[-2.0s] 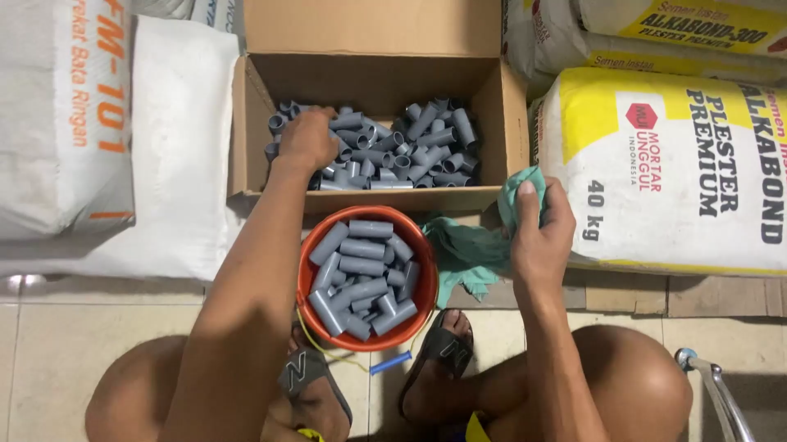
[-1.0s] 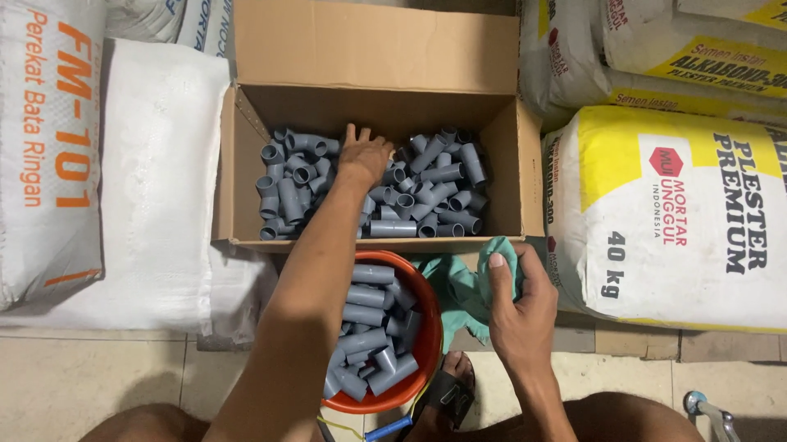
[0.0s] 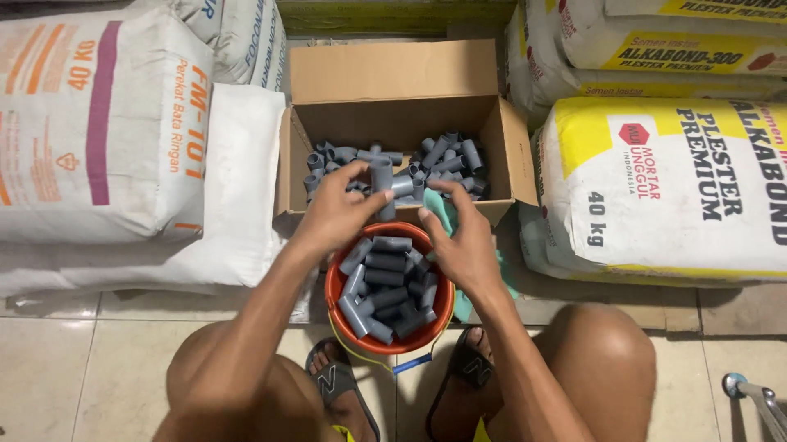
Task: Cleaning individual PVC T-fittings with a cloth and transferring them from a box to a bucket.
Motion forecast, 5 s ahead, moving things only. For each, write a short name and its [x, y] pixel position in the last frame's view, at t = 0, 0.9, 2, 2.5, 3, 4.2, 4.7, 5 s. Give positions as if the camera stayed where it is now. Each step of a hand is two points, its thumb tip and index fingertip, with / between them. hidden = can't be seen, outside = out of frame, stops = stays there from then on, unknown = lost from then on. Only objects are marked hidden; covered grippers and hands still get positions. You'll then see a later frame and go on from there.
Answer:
gray PVC T-fitting: [386, 185] [379, 246] [368, 258] [377, 260] [387, 268] [403, 277] [376, 254] [380, 255]
green cloth: [444, 223] [402, 248] [388, 266] [397, 263] [413, 255] [485, 282] [469, 284] [475, 286]
left hand: [394, 203]/[386, 178] [394, 274]/[378, 225] [381, 285]/[366, 230] [388, 285]/[367, 228] [396, 299]/[382, 239] [411, 310]/[404, 248] [390, 278]/[368, 232] [395, 282]/[372, 232]
right hand: [424, 211]/[430, 180] [404, 263]/[400, 250] [394, 278]/[372, 269] [402, 273]/[396, 263] [414, 262]/[407, 253] [424, 263]/[408, 251] [404, 284]/[399, 274] [412, 276]/[404, 264]

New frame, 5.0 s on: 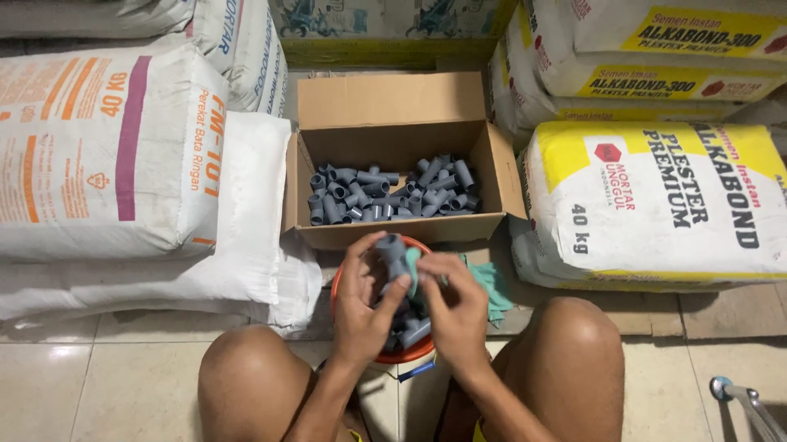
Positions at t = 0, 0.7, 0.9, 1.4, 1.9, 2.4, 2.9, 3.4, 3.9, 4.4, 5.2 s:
gray PVC T-fitting: [392, 255] [386, 254] [389, 259] [384, 258] [373, 251] [397, 258] [390, 255] [405, 256] [391, 254] [405, 262] [369, 248]
green cloth: [477, 282] [468, 279] [471, 283] [454, 284] [447, 282] [456, 283] [457, 283] [461, 281] [452, 285] [460, 283] [446, 283]
left hand: [407, 279]/[385, 235] [400, 274]/[377, 242] [406, 277]/[380, 249] [398, 275]/[370, 258] [387, 267]/[361, 247] [414, 279]/[386, 261] [409, 267]/[386, 232] [417, 274]/[399, 228] [396, 272]/[392, 230] [418, 279]/[394, 234] [379, 259]/[363, 245]
right hand: [421, 275]/[413, 265] [418, 286]/[408, 263] [417, 279]/[403, 250] [398, 301]/[408, 258] [386, 330]/[403, 274] [403, 312]/[420, 250] [444, 314]/[411, 258] [434, 295]/[424, 248] [418, 319]/[410, 264] [443, 288]/[418, 247] [416, 345]/[398, 272]

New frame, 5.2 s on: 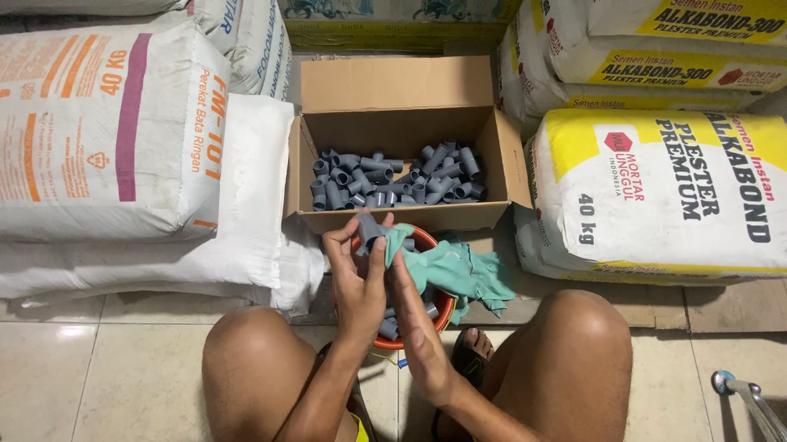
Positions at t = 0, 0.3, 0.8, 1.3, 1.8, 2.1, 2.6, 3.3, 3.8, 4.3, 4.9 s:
gray PVC T-fitting: [370, 232] [379, 232] [382, 229] [387, 235] [418, 264] [419, 273] [412, 274] [419, 279] [414, 269] [420, 265] [390, 254]
green cloth: [448, 268] [446, 267] [449, 265] [474, 270] [479, 268] [480, 265] [474, 263] [473, 266] [477, 265] [477, 267] [462, 261]
left hand: [380, 242]/[364, 229] [369, 246]/[372, 235] [349, 246]/[376, 232] [369, 246]/[381, 253] [401, 250]/[408, 244] [403, 264]/[397, 251] [409, 283]/[418, 256] [401, 283]/[417, 264] [421, 293]/[416, 267] [409, 278]/[404, 247] [402, 262]/[384, 214]
right hand: [415, 329]/[399, 256] [381, 338]/[386, 261] [362, 334]/[376, 259] [386, 294]/[405, 223] [416, 285]/[411, 262] [428, 283]/[423, 259] [423, 297]/[421, 273] [416, 289]/[418, 280] [436, 285]/[425, 265] [407, 297]/[408, 285] [429, 261]/[406, 230]

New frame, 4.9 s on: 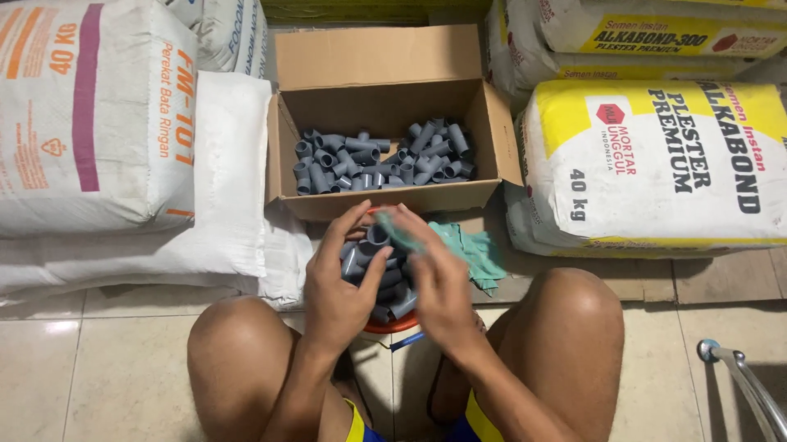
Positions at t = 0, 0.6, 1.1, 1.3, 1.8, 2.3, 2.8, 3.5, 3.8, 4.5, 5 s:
gray PVC T-fitting: [374, 241] [383, 239] [355, 246] [372, 262] [385, 259] [352, 248] [367, 236] [366, 238] [378, 243] [382, 247] [390, 236]
green cloth: [450, 246] [455, 251] [426, 248] [424, 238] [457, 234] [422, 241] [439, 246] [442, 246] stops
left hand: [387, 249]/[366, 199] [394, 258]/[376, 230] [368, 255]/[372, 241] [402, 260]/[400, 253] [409, 253]/[412, 244] [381, 224]/[381, 226] [353, 224]/[361, 231] [354, 228]/[364, 235] [377, 242]/[375, 239] [395, 253]/[376, 235] [324, 209]/[368, 231]
right hand: [415, 247]/[390, 215] [390, 273]/[396, 254] [445, 222]/[423, 202] [440, 224]/[436, 201] [501, 210]/[483, 192] [409, 241]/[398, 221] [396, 249]/[388, 240] [401, 260]/[397, 249] [409, 246]/[409, 236] [409, 251]/[404, 237] [422, 248]/[420, 230]

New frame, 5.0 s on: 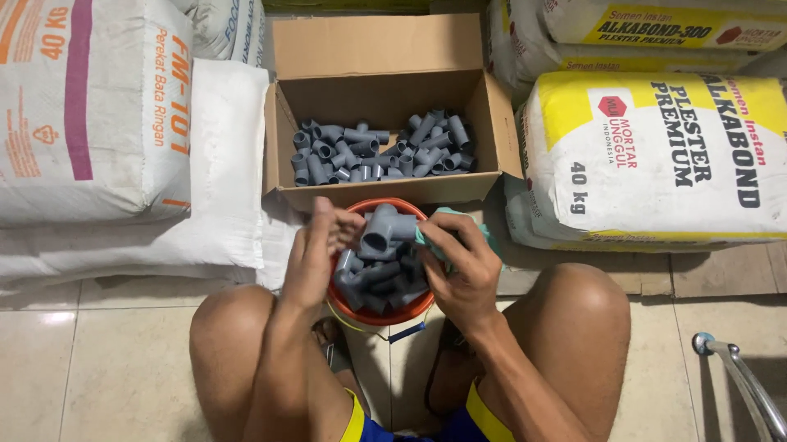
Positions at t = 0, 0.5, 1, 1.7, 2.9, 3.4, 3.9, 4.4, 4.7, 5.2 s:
gray PVC T-fitting: [389, 228] [396, 219] [381, 225] [375, 220] [380, 218] [375, 212] [363, 208] [368, 210] [373, 209] [360, 214]
green cloth: [445, 241] [437, 241] [428, 240] [429, 240] [433, 242] [429, 235] [431, 238] [431, 240] [418, 237] [412, 248]
left hand: [322, 201]/[366, 224] [378, 238]/[369, 191] [371, 245]/[373, 183] [369, 244]/[369, 190] [386, 234]/[348, 208] [381, 226]/[342, 204] [373, 220]/[334, 207] [375, 224]/[334, 206] [383, 223]/[342, 199] [372, 233]/[333, 190]
right hand: [422, 241]/[419, 223] [417, 235]/[415, 215] [399, 245]/[401, 222] [416, 240]/[413, 218] [412, 234]/[421, 224] [412, 231]/[432, 209] [394, 233]/[399, 213] [400, 229]/[400, 217] [410, 220]/[410, 210] [396, 237]/[396, 220]

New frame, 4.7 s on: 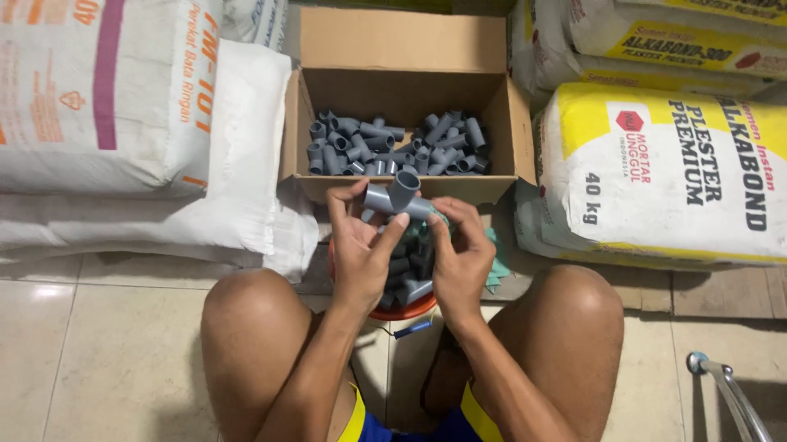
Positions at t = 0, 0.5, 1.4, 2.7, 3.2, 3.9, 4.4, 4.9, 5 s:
gray PVC T-fitting: [398, 199] [387, 203] [383, 193] [402, 223] [404, 216] [384, 225] [397, 223] [393, 221] [389, 221]
green cloth: [440, 231] [433, 241] [481, 216] [487, 251] [449, 236] [447, 233] [450, 234] [439, 224] [434, 228]
left hand: [407, 214]/[367, 187] [397, 222]/[362, 176] [379, 209]/[389, 177] [395, 237]/[407, 218] [394, 233]/[408, 216] [396, 242]/[376, 204] [401, 240]/[398, 200] [407, 232]/[400, 205] [402, 231]/[394, 211]
right hand: [433, 213]/[434, 203] [418, 229]/[419, 212] [491, 205]/[495, 179] [422, 242]/[427, 220] [437, 231]/[439, 216] [411, 239]/[412, 213] [430, 235]/[432, 214] [422, 226]/[427, 192] [410, 236]/[416, 206]

